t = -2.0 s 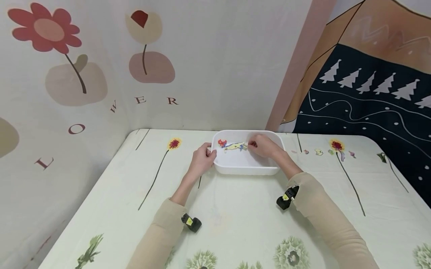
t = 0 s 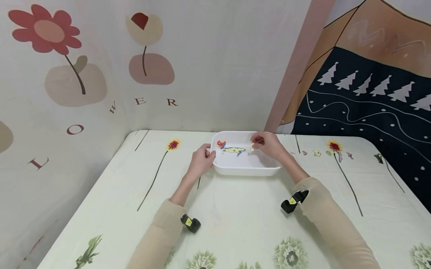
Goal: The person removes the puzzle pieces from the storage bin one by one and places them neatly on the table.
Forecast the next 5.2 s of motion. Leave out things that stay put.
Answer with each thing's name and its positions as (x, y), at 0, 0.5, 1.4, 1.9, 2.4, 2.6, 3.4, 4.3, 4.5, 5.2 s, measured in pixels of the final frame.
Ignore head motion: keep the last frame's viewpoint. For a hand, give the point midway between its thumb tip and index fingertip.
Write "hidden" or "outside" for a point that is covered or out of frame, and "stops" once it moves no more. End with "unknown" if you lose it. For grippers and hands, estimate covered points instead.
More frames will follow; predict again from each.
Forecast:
small pale yellow puzzle piece: (252, 148) (254, 144) (277, 138) (293, 142) (297, 155) (297, 159) (294, 168) stops
right hand: (246, 145) (249, 142) (275, 135) (290, 138) (295, 151) (294, 155) (291, 165) (292, 157) (290, 153) (275, 144)

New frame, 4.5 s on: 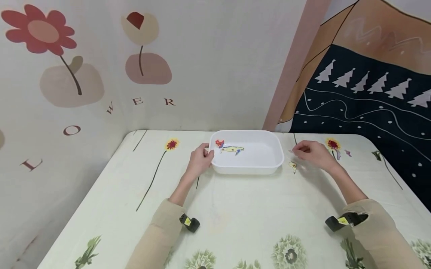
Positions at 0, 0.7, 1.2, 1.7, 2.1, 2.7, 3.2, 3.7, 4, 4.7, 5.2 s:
tiny grey-green puzzle piece: hidden hidden hidden hidden hidden (243, 149) (243, 151) (242, 151) (244, 152) (249, 150) (255, 147)
right hand: (288, 152) (273, 143) (264, 141) (251, 142) (242, 145) (237, 149) (238, 151) (238, 152) (241, 152) (245, 150) (250, 144)

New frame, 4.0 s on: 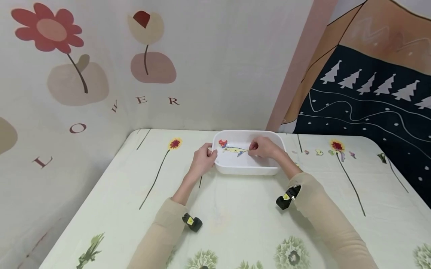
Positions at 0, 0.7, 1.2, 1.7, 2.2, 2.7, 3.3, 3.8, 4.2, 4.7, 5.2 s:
tiny grey-green puzzle piece: (248, 152) (253, 150) (259, 147) (272, 144) (289, 143) (302, 155) (309, 165) stops
right hand: (244, 152) (248, 150) (254, 144) (267, 141) (284, 141) (298, 152) (306, 163) (305, 166) (305, 165) (302, 155) (294, 145)

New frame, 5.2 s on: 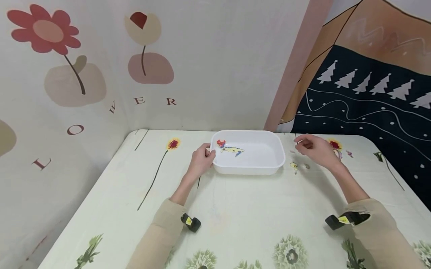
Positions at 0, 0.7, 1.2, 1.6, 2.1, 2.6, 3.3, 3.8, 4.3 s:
large yellow and blue puzzle piece: (232, 150) (232, 150) (232, 150) (232, 150) (232, 150) (231, 152) (234, 150) (244, 144) (261, 138)
right hand: (291, 144) (270, 139) (251, 142) (238, 144) (229, 146) (227, 152) (231, 150) (241, 143) (259, 138)

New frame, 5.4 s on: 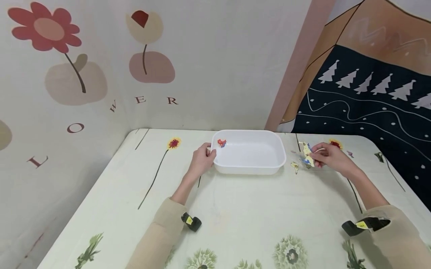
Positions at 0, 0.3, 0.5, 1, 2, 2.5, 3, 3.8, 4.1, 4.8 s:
large yellow and blue puzzle piece: (307, 155) (316, 163) (321, 167) (323, 171) stops
right hand: (305, 154) (313, 162) (317, 166) (321, 171) (320, 162) (304, 149) (279, 140) (241, 140) (232, 140) (218, 144)

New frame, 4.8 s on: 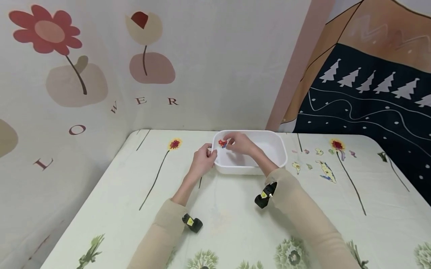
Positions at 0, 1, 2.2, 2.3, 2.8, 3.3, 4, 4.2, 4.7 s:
red puzzle piece: (222, 143) (226, 150) (250, 143) (255, 141) (278, 139) (307, 144) (333, 158) (336, 163) (342, 167)
right hand: (219, 144) (221, 151) (246, 143) (251, 141) (275, 139) (304, 143) (332, 159) (337, 163) (344, 168)

